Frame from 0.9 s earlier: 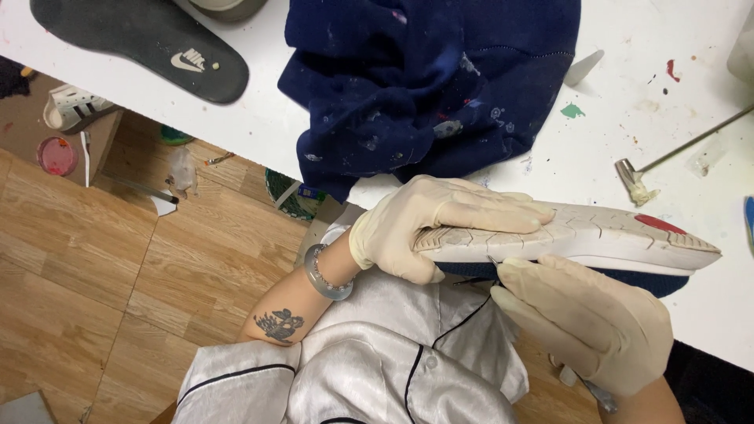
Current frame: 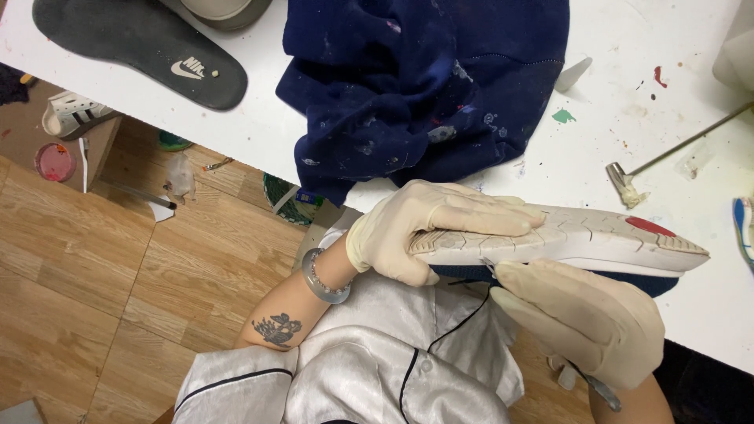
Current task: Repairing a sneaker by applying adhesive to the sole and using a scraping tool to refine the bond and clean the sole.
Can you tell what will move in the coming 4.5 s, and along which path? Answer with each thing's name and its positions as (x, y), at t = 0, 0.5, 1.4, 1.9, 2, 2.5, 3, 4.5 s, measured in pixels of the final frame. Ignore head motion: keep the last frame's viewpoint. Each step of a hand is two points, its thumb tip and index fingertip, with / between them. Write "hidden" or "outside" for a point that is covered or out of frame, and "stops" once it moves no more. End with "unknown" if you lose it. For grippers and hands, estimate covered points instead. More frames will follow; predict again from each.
navy sneaker with white sole: (558, 246) (554, 251) (556, 248) (557, 246) (557, 245) (564, 230) (580, 242) (602, 67)
metal scalpel: (551, 333) (553, 336) (557, 334) (558, 332) (565, 333) (570, 323) (619, 326) (721, 87)
left hand: (431, 281)/(520, 229) (431, 281)/(518, 232) (430, 279)/(519, 231) (429, 281)/(520, 227) (430, 281)/(520, 226) (506, 281)/(519, 231) (473, 250)/(491, 203) (579, 78)/(595, 36)
right hand: (551, 294)/(547, 272) (539, 262)/(528, 246) (554, 263)/(551, 273) (553, 296)/(531, 252) (549, 352)/(515, 280) (532, 309)/(514, 273) (555, 301)/(560, 266) (630, 82)/(661, 60)

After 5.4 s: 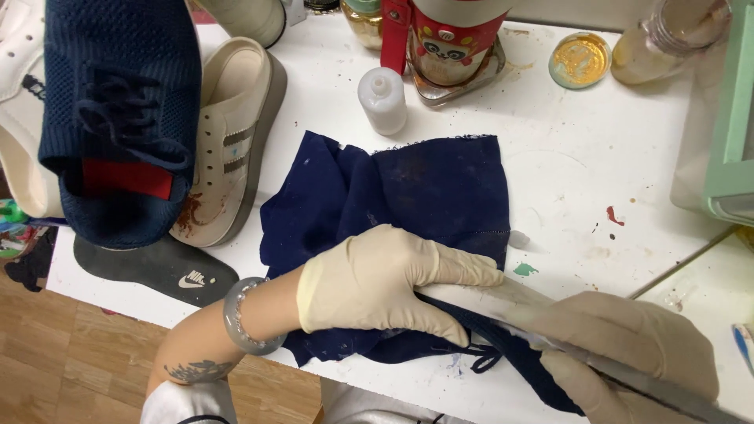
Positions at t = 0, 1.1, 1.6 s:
metal scalpel: (613, 370) (561, 386) (558, 388)
left hand: (456, 345)/(497, 277) (471, 334)/(495, 262) (469, 333)/(493, 263)
right hand: (556, 341)/(531, 325) (544, 365)/(512, 325) outside/(509, 332)

